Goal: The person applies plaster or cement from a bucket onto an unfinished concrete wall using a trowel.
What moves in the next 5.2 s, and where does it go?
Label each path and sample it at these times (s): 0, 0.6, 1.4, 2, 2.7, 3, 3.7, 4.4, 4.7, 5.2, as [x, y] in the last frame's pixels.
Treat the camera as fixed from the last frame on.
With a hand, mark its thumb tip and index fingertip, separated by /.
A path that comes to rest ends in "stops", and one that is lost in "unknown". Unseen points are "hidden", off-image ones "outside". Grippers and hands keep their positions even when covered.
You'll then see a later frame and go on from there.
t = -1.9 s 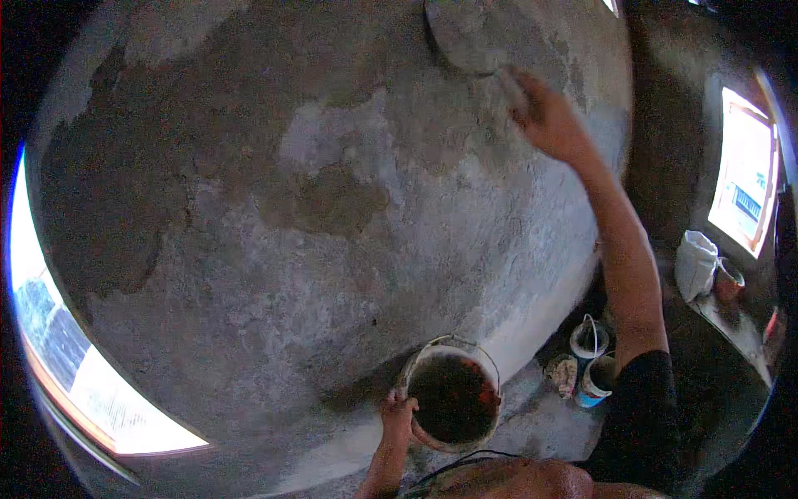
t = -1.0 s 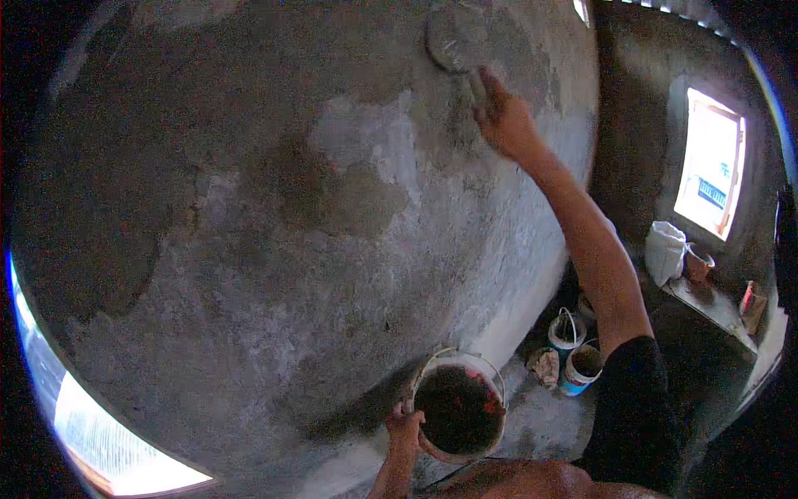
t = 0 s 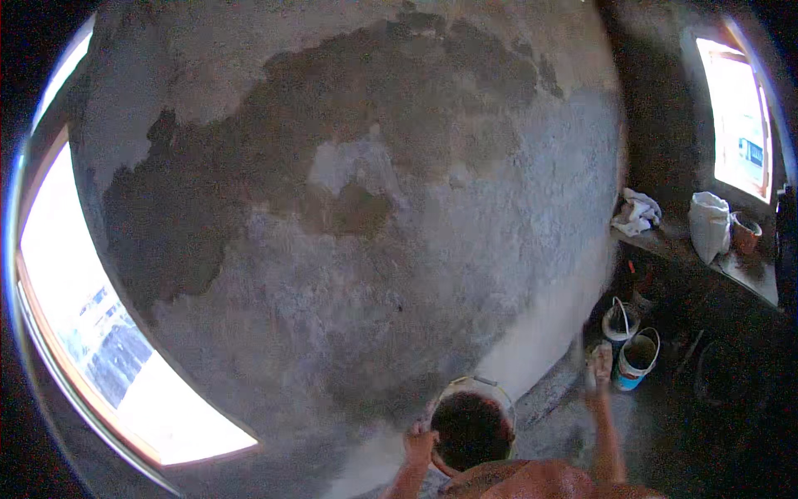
cement-coated plastic bucket of mortar: [471, 429] [526, 479] [537, 487] [552, 498] outside [535, 496] outside outside outside [514, 492]
pointed metal trowel: [587, 349] [622, 414] [650, 490] [627, 489] [613, 490] outside outside outside outside outside
left hand: [437, 435]/[439, 426] [490, 470]/[487, 457] [511, 462]/[513, 452] [545, 476]/[552, 453] [525, 484]/[529, 466] [518, 471]/[518, 455] [524, 491]/[531, 469] [529, 489]/[538, 470] [529, 490]/[538, 471] [475, 486]/[475, 487]
right hand: [594, 387]/[608, 368] [599, 496]/[612, 485] outside outside outside outside/[621, 496] outside outside outside outside

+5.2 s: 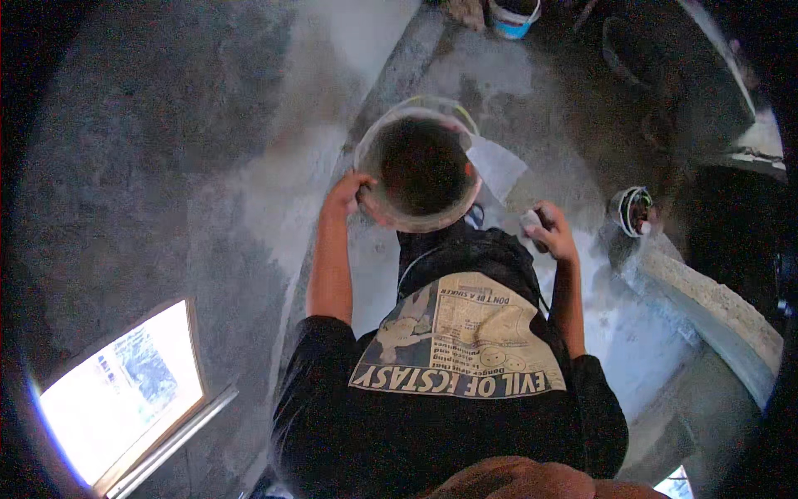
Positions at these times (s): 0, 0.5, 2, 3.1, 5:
cement-coated plastic bucket of mortar: [418, 168] [355, 162] [343, 55] [354, 55] [345, 57]
pointed metal trowel: [503, 178] [469, 101] hidden hidden hidden
left hand: [369, 178]/[371, 178] [352, 187]/[353, 187] [335, 126]/[328, 103] [342, 122]/[339, 99] [338, 115]/[334, 104]
right hand: [529, 227]/[530, 212] [497, 163]/[497, 143] unknown

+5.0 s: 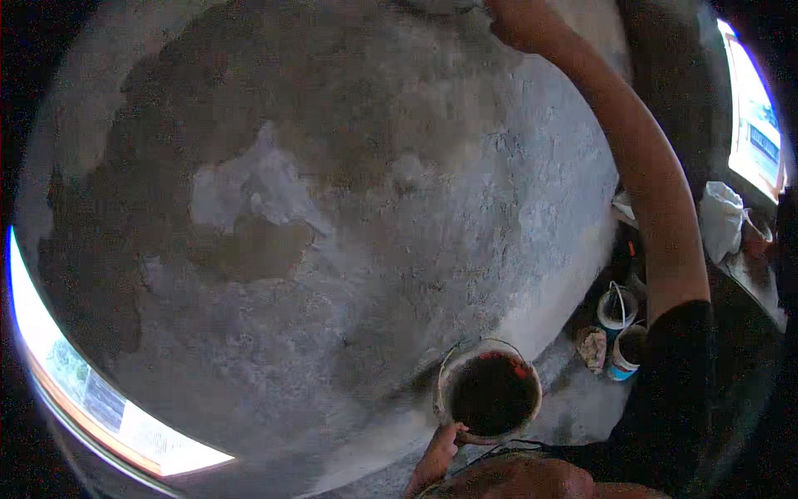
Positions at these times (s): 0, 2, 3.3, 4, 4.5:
cement-coated plastic bucket of mortar: [490, 393] [505, 415] outside outside [502, 472]
pointed metal trowel: [446, 6] hidden outside outside [578, 477]
left hand: [461, 439]/[461, 426] [459, 456]/[460, 455] outside outside outside/[459, 492]
right hand: [493, 23]/[494, 5] outside outside outside outside

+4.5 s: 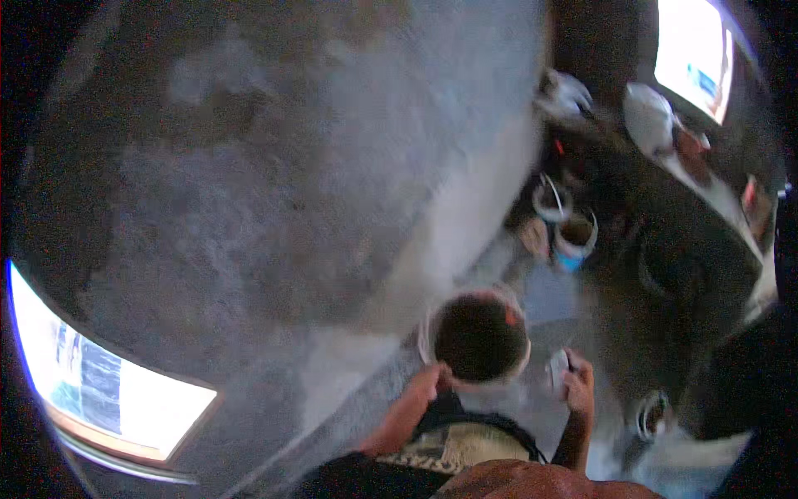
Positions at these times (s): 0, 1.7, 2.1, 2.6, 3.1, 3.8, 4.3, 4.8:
cement-coated plastic bucket of mortar: [476, 338] [443, 263] [435, 259] [435, 262] [433, 253] [434, 261] [432, 255] [449, 257]
pointed metal trowel: [551, 314] outside outside outside outside outside outside [540, 201]
left hand: [431, 380]/[442, 369] [411, 305]/[417, 309] [412, 294]/[418, 302] [406, 312]/[411, 311] [416, 291]/[424, 303] [409, 302]/[418, 304] [412, 301]/[406, 299] [414, 286]/[417, 289]
right hand: [567, 367]/[562, 354] outside outside outside outside outside [430, 17]/outside [531, 229]/[537, 220]

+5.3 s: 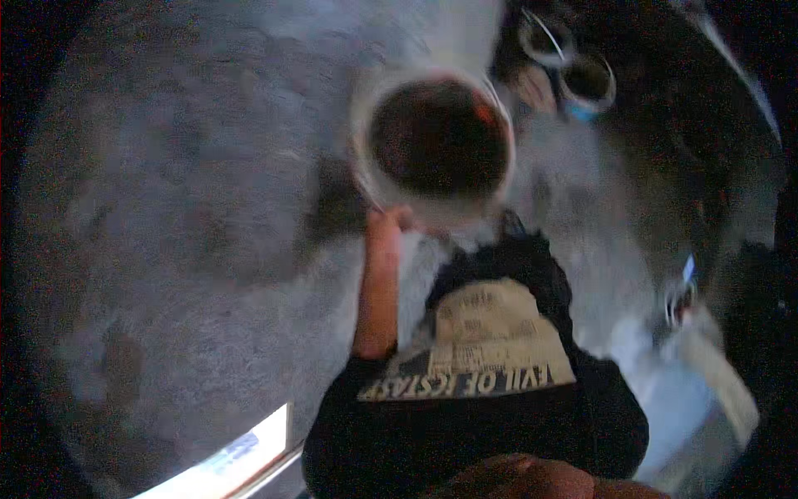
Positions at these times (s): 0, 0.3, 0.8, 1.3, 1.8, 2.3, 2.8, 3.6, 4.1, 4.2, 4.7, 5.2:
cement-coated plastic bucket of mortar: [435, 146] [451, 136] [467, 157] [474, 168] [467, 182] [417, 195] [417, 196] [397, 207] [411, 197] [405, 205] [422, 194] [411, 211]
pointed metal trowel: [599, 153] [622, 198] [524, 190] [486, 200] [472, 203] [485, 150] outside hidden hidden hidden hidden hidden
left hand: [400, 211]/[398, 207] [415, 194]/[407, 186] [428, 213]/[422, 199] [436, 216]/[429, 209] [427, 233]/[424, 228] [411, 245]/[417, 252] [408, 256]/[407, 262] [379, 266]/[395, 256] [406, 271]/[406, 243] [399, 279]/[399, 250] [416, 256]/[419, 245] [394, 251]/[388, 260]
right hand: [576, 301]/[587, 290] [613, 236]/[627, 231] [589, 226]/[589, 195] [533, 203]/[528, 190] [530, 211]/[528, 200] [559, 188]/[551, 179] [317, 47]/[317, 12] unknown

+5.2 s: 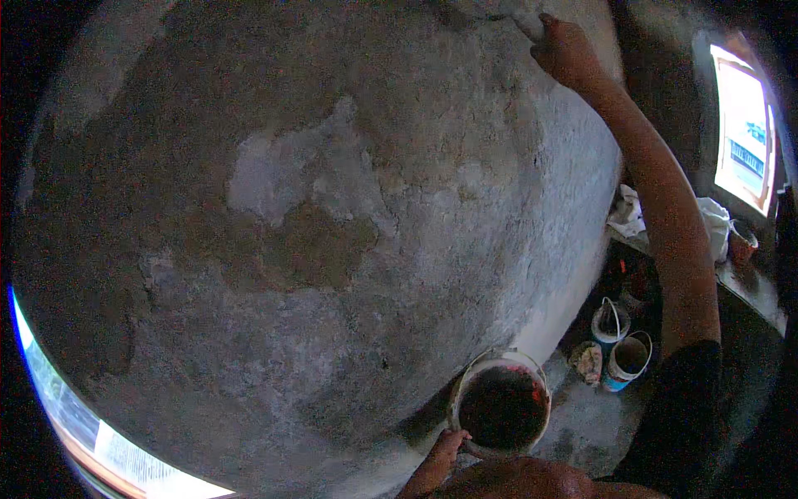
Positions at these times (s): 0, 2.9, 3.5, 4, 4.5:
cement-coated plastic bucket of mortar: [501, 405] [478, 414] [488, 413] [501, 419] [546, 417]
pointed metal trowel: [489, 10] [437, 31] [405, 26] [617, 435] hidden
left hand: [468, 433]/[458, 439] [431, 447]/[440, 443] [439, 455]/[446, 442] [462, 441]/[462, 439] [505, 403]/[495, 399]
right hand: [537, 46]/[535, 20] [503, 93]/[506, 72] [472, 94]/[478, 76] [624, 365]/[620, 355] outside

